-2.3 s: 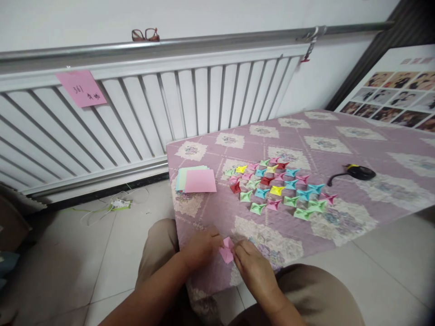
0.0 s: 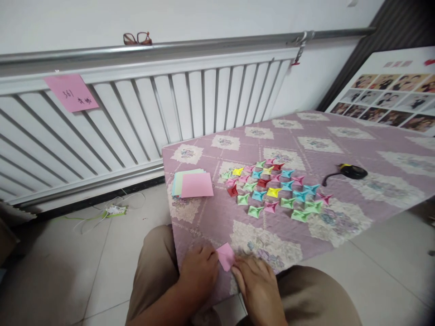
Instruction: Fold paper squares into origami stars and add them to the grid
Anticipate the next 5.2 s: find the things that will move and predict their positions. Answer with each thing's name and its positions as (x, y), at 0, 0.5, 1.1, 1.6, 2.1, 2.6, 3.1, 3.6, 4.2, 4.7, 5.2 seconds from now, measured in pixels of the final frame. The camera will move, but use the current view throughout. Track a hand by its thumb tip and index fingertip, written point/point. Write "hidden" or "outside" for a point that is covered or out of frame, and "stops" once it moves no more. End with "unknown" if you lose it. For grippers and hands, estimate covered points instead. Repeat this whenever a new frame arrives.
left hand: (216, 264)/(217, 259) (216, 254)/(218, 250) (217, 256)/(220, 251) (218, 254)/(220, 255) (217, 266)/(216, 271) (215, 263)/(215, 267) (217, 259)/(214, 262) (217, 257)/(214, 260) (220, 261)/(221, 259) (223, 269)/(226, 266) (223, 270)/(225, 266)
right hand: (236, 265)/(233, 263) (233, 256)/(233, 253) (232, 259)/(232, 256) (234, 258)/(230, 259) (234, 270)/(228, 269) (234, 265)/(233, 269) (233, 259)/(236, 267) (232, 257)/(237, 268) (232, 259)/(237, 266) (239, 276)/(231, 264) (240, 284)/(233, 268)

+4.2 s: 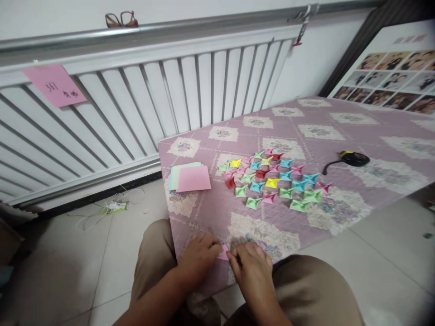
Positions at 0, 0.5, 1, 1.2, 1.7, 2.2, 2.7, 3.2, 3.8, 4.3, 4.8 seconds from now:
left hand: (218, 252)/(219, 251) (221, 261)/(224, 258) (221, 262)/(223, 257) (221, 261)/(224, 257) (221, 263)/(226, 257) (211, 268)/(216, 256) (209, 265)/(215, 256) (208, 265)/(214, 256) (211, 257)/(215, 251) (215, 258)/(217, 258) (216, 257)/(221, 255)
right hand: (230, 251)/(235, 258) (237, 267)/(229, 256) (238, 274)/(231, 259) (238, 277)/(231, 260) (234, 281)/(226, 260) (228, 283)/(221, 260) (233, 279)/(229, 260) (235, 274)/(231, 261) (228, 256)/(227, 251) (231, 259)/(228, 255) (231, 260)/(229, 257)

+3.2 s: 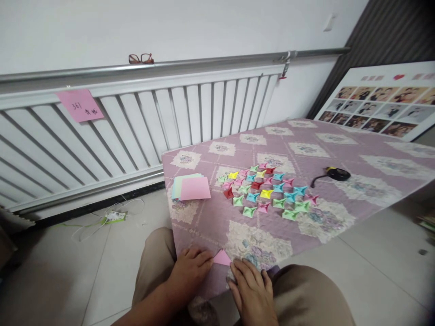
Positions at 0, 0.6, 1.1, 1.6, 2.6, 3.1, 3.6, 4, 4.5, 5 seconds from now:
folded pink origami paper: (222, 259) (222, 257) (222, 257) (224, 260) (222, 261) (223, 265) (226, 264) (223, 262) (221, 268) (223, 269)
left hand: (208, 269)/(214, 261) (210, 260)/(215, 256) (214, 262)/(216, 263) (216, 260)/(220, 259) (222, 265)/(227, 259) (223, 268)/(230, 263) (222, 269)/(229, 268) (220, 273)/(229, 270) (220, 273)/(228, 280) (223, 275)/(230, 269)
right hand: (233, 277)/(229, 265) (227, 261)/(226, 255) (229, 263)/(227, 259) (229, 263)/(227, 260) (226, 267)/(226, 269) (227, 264)/(227, 269) (229, 264)/(230, 272) (229, 267)/(224, 272) (223, 272)/(216, 268) (221, 273)/(216, 269)

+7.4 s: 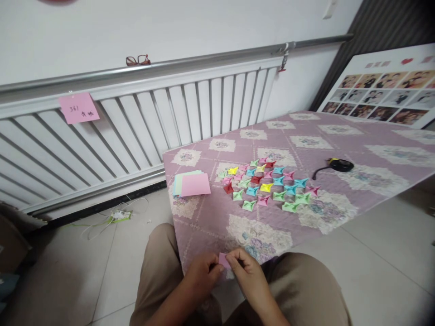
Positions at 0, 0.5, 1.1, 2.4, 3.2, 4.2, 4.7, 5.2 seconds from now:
folded pink origami paper: (224, 261) (225, 267) (223, 253) (222, 242) (222, 242) (221, 246) stops
left hand: (220, 266)/(222, 271) (222, 266)/(223, 266) (217, 249)/(220, 255) (228, 269)/(226, 247) (228, 269)/(225, 246) (215, 251)/(220, 242) (218, 239)/(218, 243) (219, 240)/(220, 244)
right hand: (227, 254)/(230, 266) (225, 256)/(229, 269) (224, 248)/(224, 257) (223, 237)/(224, 239) (225, 239)/(224, 240) (223, 238)/(223, 243) (228, 241)/(227, 243) (227, 242)/(228, 246)

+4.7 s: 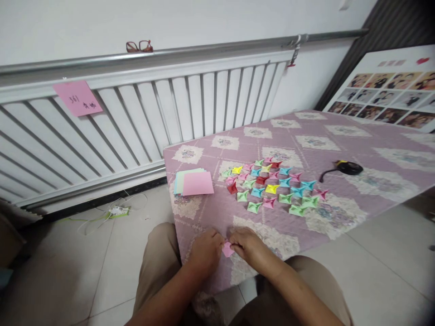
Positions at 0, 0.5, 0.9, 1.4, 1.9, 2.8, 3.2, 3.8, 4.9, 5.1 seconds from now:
folded pink origami paper: (228, 249) (227, 250) (227, 248) (227, 248) (228, 249) (227, 246) (226, 247) (228, 247) (229, 254) (226, 258)
left hand: (222, 242)/(221, 247) (222, 243)/(223, 247) (221, 247)/(222, 252) (221, 251)/(222, 254) (221, 257)/(227, 249) (221, 260)/(225, 250) (218, 256)/(221, 250) (221, 244)/(221, 244) (225, 252)/(224, 256) (224, 257)/(221, 260)
right hand: (231, 244)/(231, 247) (231, 245)/(232, 250) (231, 248)/(229, 252) (233, 254)/(229, 252) (243, 257)/(228, 246) (232, 264)/(225, 250) (231, 255)/(226, 253) (231, 248)/(232, 238) (234, 254)/(229, 255) (232, 258)/(226, 260)

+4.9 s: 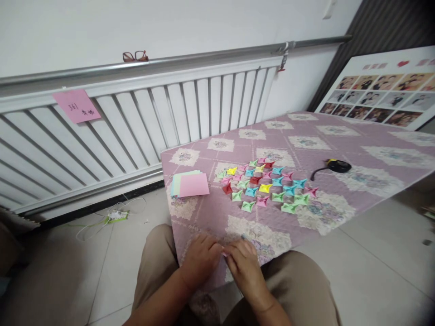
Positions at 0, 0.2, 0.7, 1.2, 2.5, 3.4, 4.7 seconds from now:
folded pink origami paper: (224, 251) (221, 255) stops
left hand: (219, 250)/(219, 254) (219, 254)/(216, 258) (217, 261)/(215, 265) (216, 260)/(217, 264) (215, 252)/(211, 259) (214, 251)/(211, 258) (216, 270)/(219, 254)
right hand: (228, 251)/(223, 252) (226, 255)/(221, 257) (225, 260)/(222, 262) (222, 261)/(219, 260) (225, 250)/(228, 261) (224, 248)/(227, 257) (224, 250)/(227, 257)

